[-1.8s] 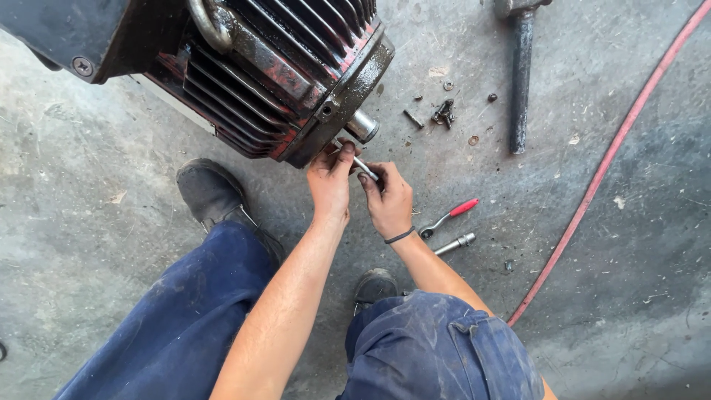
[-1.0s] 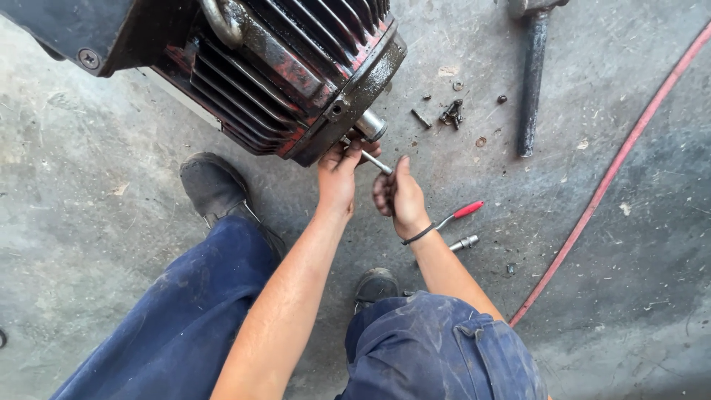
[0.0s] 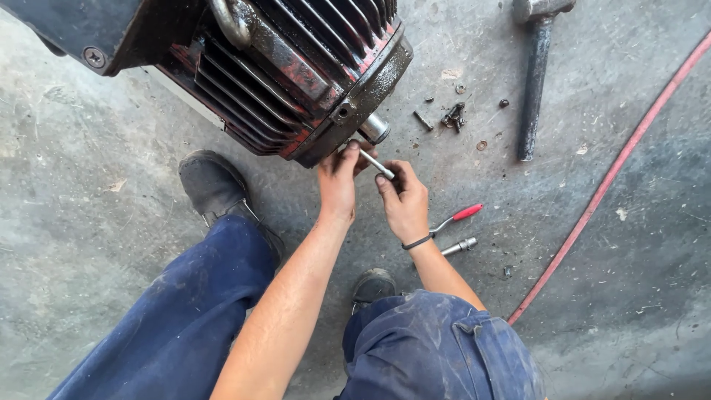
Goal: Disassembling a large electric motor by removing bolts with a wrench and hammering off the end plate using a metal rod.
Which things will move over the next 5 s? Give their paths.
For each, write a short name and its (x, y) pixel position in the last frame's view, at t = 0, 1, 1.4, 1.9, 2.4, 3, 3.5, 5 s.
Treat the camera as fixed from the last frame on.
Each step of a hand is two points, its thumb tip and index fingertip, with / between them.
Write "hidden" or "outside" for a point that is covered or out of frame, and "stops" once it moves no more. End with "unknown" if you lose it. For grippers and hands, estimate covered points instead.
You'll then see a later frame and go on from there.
slim silver socket wrench: (375, 164) (347, 196) (350, 194) (399, 171) (414, 117) (417, 120) (419, 119) (421, 124)
left hand: (354, 144)/(352, 134) (350, 186)/(349, 183) (354, 185)/(356, 184) (402, 164)/(406, 155) (414, 124)/(418, 103) (423, 124)/(421, 110) (424, 121)/(422, 110) (420, 116)/(424, 120)
right hand: (380, 177)/(385, 167) (338, 138)/(341, 151) (392, 151)/(391, 152) (410, 193)/(402, 196) (440, 135)/(421, 159) (441, 132)/(425, 158) (450, 128)/(430, 166) (423, 139)/(434, 131)

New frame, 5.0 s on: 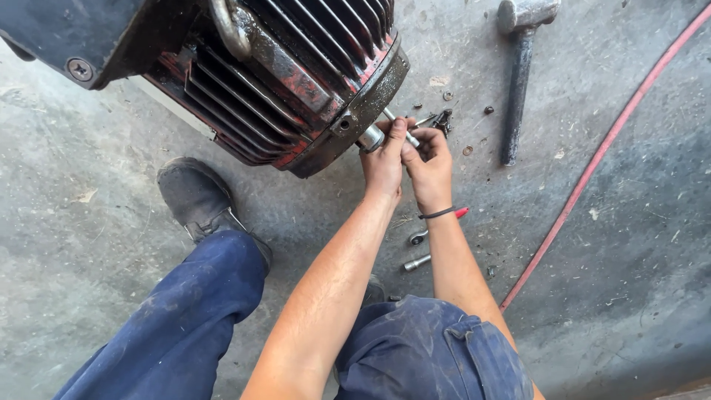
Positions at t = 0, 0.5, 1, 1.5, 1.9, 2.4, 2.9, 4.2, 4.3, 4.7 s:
slim silver socket wrench: (401, 128) (401, 124) (399, 124) (399, 128) (402, 125) (402, 124) (394, 146) (351, 191) stops
left hand: (400, 121)/(404, 124) (402, 122)/(401, 126) (400, 117)/(404, 123) (397, 115)/(399, 119) (399, 122)/(399, 122) (399, 120)/(405, 121) (395, 136)/(409, 137) (361, 196)/(362, 201) stops
right hand: (403, 142)/(414, 134) (406, 144)/(417, 133) (427, 130)/(413, 129) (405, 143)/(412, 137) (407, 141)/(410, 132) (434, 131)/(422, 127) (411, 149)/(418, 139) (366, 88)/(360, 97) (364, 85)/(361, 92) (370, 87)/(367, 91)

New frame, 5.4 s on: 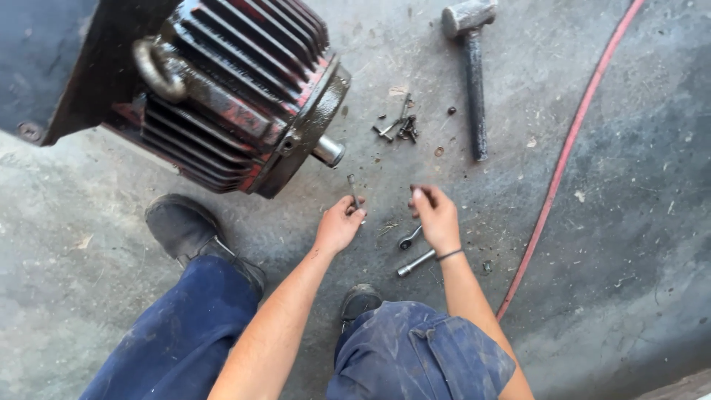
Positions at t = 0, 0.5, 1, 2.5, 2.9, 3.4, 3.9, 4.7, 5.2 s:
slim silver socket wrench: (355, 198) (447, 152) (460, 181) (440, 185) stops
metal club hammer: (474, 78) (474, 78) (474, 78) (443, 84) (464, 72) (468, 61) (506, 94) hidden hidden
thin steel chisel rod: hidden hidden hidden outside outside (378, 55) (213, 77) (283, 144) (257, 76)
left hand: (363, 214)/(363, 205) (372, 220)/(374, 212) (333, 223)/(333, 216) outside outside (439, 112)/(382, 75) (277, 101)/(289, 45) (343, 124)/(288, 157) (310, 67)/(283, 86)
right hand: (417, 194)/(414, 189) (449, 181)/(470, 161) (459, 210)/(465, 206) (434, 121)/(449, 128) (436, 106)/(449, 124) (441, 97)/(453, 118) (477, 145)/(480, 156) unknown

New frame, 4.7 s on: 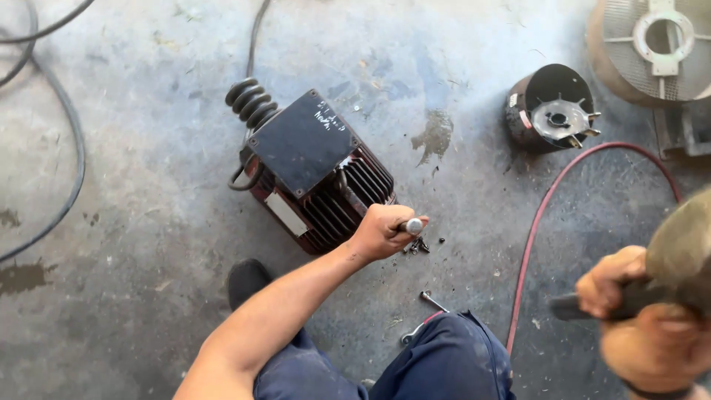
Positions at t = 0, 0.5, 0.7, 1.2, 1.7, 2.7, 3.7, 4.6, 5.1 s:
metal club hammer: (655, 283) (585, 243) (488, 235) (589, 186) (493, 245) (410, 290) (420, 304) outside outside
thin steel chisel rod: (400, 227) (386, 205) (366, 196) (386, 216) (359, 260) (388, 252) (432, 188) (352, 221) (346, 222)
left hand: (423, 221)/(400, 231) (407, 205)/(395, 210) (392, 189)/(375, 204) (408, 211)/(388, 221) (387, 278)/(353, 278) (418, 251)/(386, 264) (452, 191)/(431, 198) (342, 249)/(334, 228) (344, 239)/(331, 250)
right hand: (677, 308)/(624, 278) (562, 275)/(543, 237) (486, 266)/(484, 237) (579, 226)/(565, 192) (491, 244)/(483, 257) (410, 295)/(418, 297) (417, 305)/(419, 320) outside outside

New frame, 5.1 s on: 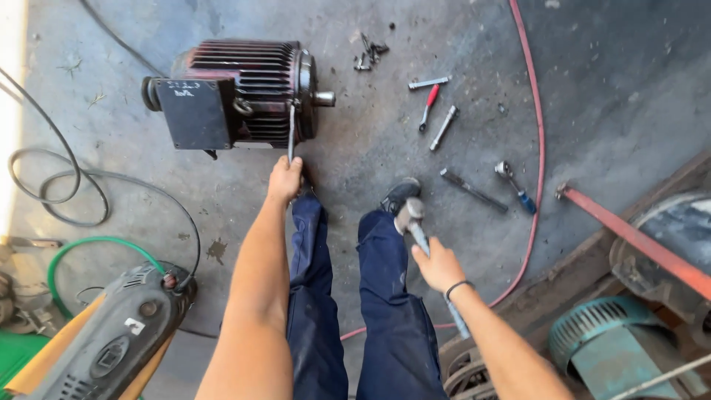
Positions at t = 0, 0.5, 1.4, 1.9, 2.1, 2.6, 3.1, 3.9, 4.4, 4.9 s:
metal club hammer: (424, 247) (296, 74) (308, 139) (393, 232) (383, 271) (352, 242) (344, 236) (316, 215) (320, 231) (319, 204)
thin steel chisel rod: (291, 147) (315, 152) (341, 279) (296, 257) (307, 266) (281, 203) (297, 143) (298, 150) (295, 149) (291, 154)
left hand: (297, 161)/(298, 171) (304, 167)/(306, 170) (328, 272)/(332, 278) (292, 284)/(296, 260) (297, 295)/(301, 279) (290, 233)/(293, 231) (300, 179)/(304, 178) (305, 181)/(301, 179) stops
right hand: (414, 249)/(426, 250) (292, 91)/(312, 76) (311, 139)/(322, 154) (386, 225)/(389, 236) (375, 267)/(376, 279) (347, 248)/(357, 249) (342, 244)/(353, 240) (322, 212)/(323, 208) (321, 221)/(326, 222) (327, 200)/(328, 200)

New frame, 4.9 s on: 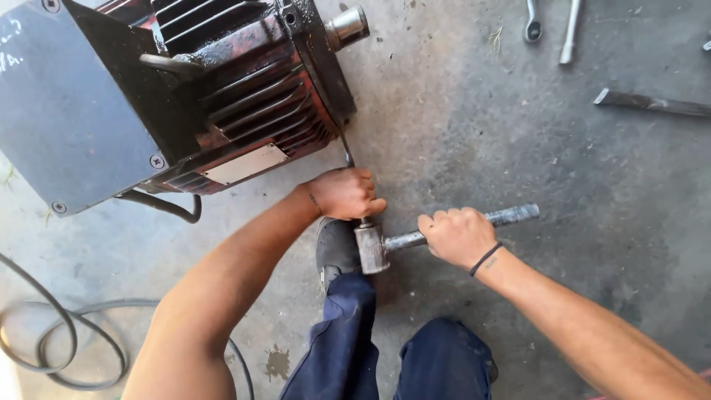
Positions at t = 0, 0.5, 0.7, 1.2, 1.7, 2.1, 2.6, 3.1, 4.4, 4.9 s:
metal club hammer: (422, 237) (431, 259) (425, 234) (443, 247) (469, 246) (503, 258) (503, 258) hidden (546, 288) hidden
thin steel chisel rod: (353, 174) (358, 171) (353, 166) (358, 168) (338, 180) (335, 184) (357, 205) stops
thick flat steel chisel: (658, 104) (658, 104) (658, 104) (658, 104) (658, 104) (658, 104) (614, 143) hidden hidden outside
left hand: (378, 207)/(369, 203) (379, 198)/(371, 197) (373, 200)/(367, 198) (377, 196)/(371, 195) (362, 201)/(359, 201) (347, 230)/(377, 211) (344, 251)/(355, 232) (395, 316)/(459, 265) (192, 115)/(174, 181) (289, 52)/(281, 89)
right hand: (433, 227)/(435, 227) (442, 247)/(443, 246) (433, 227)/(437, 220) (451, 238)/(452, 234) (469, 254)/(478, 249) (590, 206)/(601, 198) (595, 168)/(608, 156) (443, 343)/(419, 304) (527, 289)/(524, 284) unknown

